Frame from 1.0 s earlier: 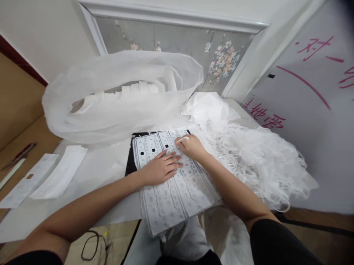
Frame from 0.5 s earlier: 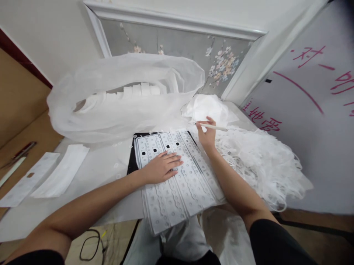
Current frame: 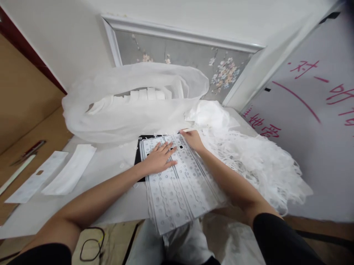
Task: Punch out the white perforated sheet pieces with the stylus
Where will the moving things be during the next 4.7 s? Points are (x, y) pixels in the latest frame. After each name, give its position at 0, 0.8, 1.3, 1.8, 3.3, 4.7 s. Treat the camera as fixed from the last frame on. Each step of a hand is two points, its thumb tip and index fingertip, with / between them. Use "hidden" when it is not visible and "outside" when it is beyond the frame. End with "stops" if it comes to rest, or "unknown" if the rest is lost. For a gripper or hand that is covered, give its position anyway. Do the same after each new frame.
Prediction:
white stylus: (188, 130) (174, 133) (174, 134) (173, 137) (184, 133) hidden
left hand: (176, 162)/(177, 148) (173, 154)/(171, 145) stops
right hand: (181, 131)/(179, 133) (170, 133)/(170, 138) (169, 135)/(167, 138) (172, 135)/(168, 135) (178, 131)/(177, 133) unknown

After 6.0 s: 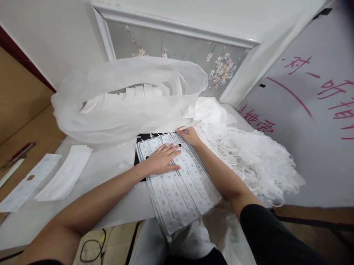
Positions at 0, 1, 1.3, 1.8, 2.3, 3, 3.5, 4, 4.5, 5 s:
white stylus: (183, 130) (181, 129) (181, 130) (186, 126) (186, 127) (183, 131) (187, 126) stops
stack of white perforated sheets: (177, 180) (176, 181) (176, 181) (176, 180) (176, 180) (176, 181) (176, 181) (175, 180) (179, 168) (181, 173)
left hand: (180, 167)/(182, 151) (179, 152)/(175, 137) (178, 151)/(175, 137) (178, 151)/(175, 138) (178, 151)/(175, 138) (178, 151)/(175, 138) (177, 151)/(176, 138) (175, 134)/(174, 132) (173, 135)/(174, 135) (173, 135)/(174, 135)

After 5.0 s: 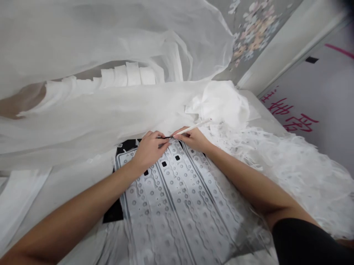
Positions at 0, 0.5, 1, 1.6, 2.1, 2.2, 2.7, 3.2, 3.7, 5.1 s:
white stylus: (191, 128) (190, 141) (186, 145) (199, 130) (217, 137) (202, 132) (195, 122) (185, 127) (187, 127) (184, 143)
stack of white perforated sheets: (176, 205) (176, 207) (176, 208) (169, 213) (172, 225) (169, 230) (169, 210) (167, 208) (169, 210) (167, 215)
left hand: (168, 142)/(170, 141) (168, 142)/(171, 142) (169, 142)/(171, 142) (189, 197)/(191, 182) (172, 233)/(181, 202) (168, 239)/(175, 208) (171, 142)/(167, 135) (172, 142)/(168, 140) (172, 142)/(168, 139) (172, 143)/(166, 142)
right hand: (174, 135)/(172, 137) (174, 140)/(170, 140) (174, 138)/(169, 139) (182, 125)/(179, 123) (194, 141)/(191, 142) (185, 138)/(183, 139) (177, 128)/(175, 129) (171, 135)/(169, 136) (171, 134)/(169, 137) (173, 137)/(167, 138)

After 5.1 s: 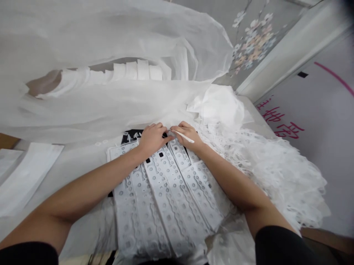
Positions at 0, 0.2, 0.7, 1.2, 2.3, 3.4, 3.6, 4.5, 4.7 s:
white stylus: (184, 136) (190, 127) (201, 139) (200, 143) (210, 150) (215, 185) (215, 185) (226, 152) (226, 152)
stack of white perforated sheets: (164, 197) (164, 196) (165, 196) (165, 194) (162, 192) (161, 190) (162, 192) (167, 189) (166, 188)
left hand: (173, 135)/(168, 134) (175, 137)/(168, 134) (174, 136)/(172, 135) (173, 136)/(174, 132) (178, 158)/(185, 139) (182, 161)/(184, 149) (188, 175)/(183, 171) (191, 184)/(199, 170) (191, 184)/(199, 169)
right hand: (174, 130)/(169, 131) (179, 123)/(174, 124) (182, 144)/(180, 145) (181, 149)/(177, 149) (191, 157)/(188, 158) (194, 172)/(188, 172) (196, 169)/(188, 167) (206, 159)/(202, 157) (206, 159)/(203, 157)

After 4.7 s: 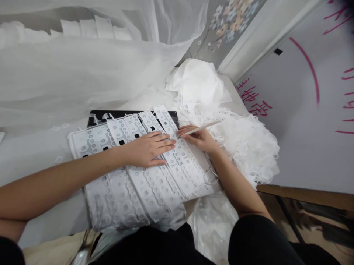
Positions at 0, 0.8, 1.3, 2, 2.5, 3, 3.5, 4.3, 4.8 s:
white stylus: (200, 128) (199, 130) (197, 146) (183, 113) (180, 116) (178, 129) (193, 112) (182, 120) (212, 111)
left hand: (167, 161)/(176, 148) (166, 161)/(176, 149) (167, 161)/(177, 148) (163, 136)/(164, 130) (161, 137)/(163, 135) (160, 139)/(165, 137) (159, 139)/(165, 135) (160, 139)/(165, 136) (162, 142)/(170, 133)
right hand: (181, 137)/(179, 136) (181, 138)/(179, 138) (178, 141)/(176, 140) (167, 118)/(166, 119) (167, 121)/(165, 122) (167, 124)/(163, 124) (176, 113)/(172, 115) (168, 123)/(164, 123) (195, 105)/(191, 102)

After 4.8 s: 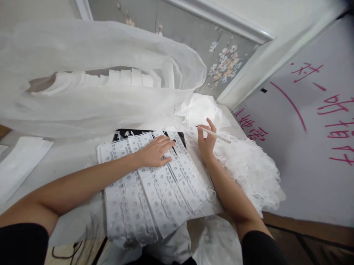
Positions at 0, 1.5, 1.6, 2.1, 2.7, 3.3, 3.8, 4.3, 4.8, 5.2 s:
white stylus: (213, 134) (186, 131) (186, 131) (184, 131) (183, 131) (184, 132) (183, 137) (189, 129) (201, 127) (189, 136)
left hand: (171, 157)/(178, 150) (171, 155)/(177, 147) (171, 156)/(176, 147) (172, 157)/(176, 146) (171, 157)/(175, 146) (171, 157)/(176, 146) (171, 157)/(176, 147) (171, 157)/(176, 147) (172, 144)/(172, 132) (139, 150)/(138, 151)
right hand: (199, 128)/(196, 126) (176, 130)/(174, 133) (176, 131)/(174, 134) (175, 132)/(173, 133) (175, 132)/(173, 134) (175, 132)/(173, 134) (172, 135)/(169, 136) (180, 128)/(176, 127) (189, 122)/(188, 122) (171, 138)/(170, 138)

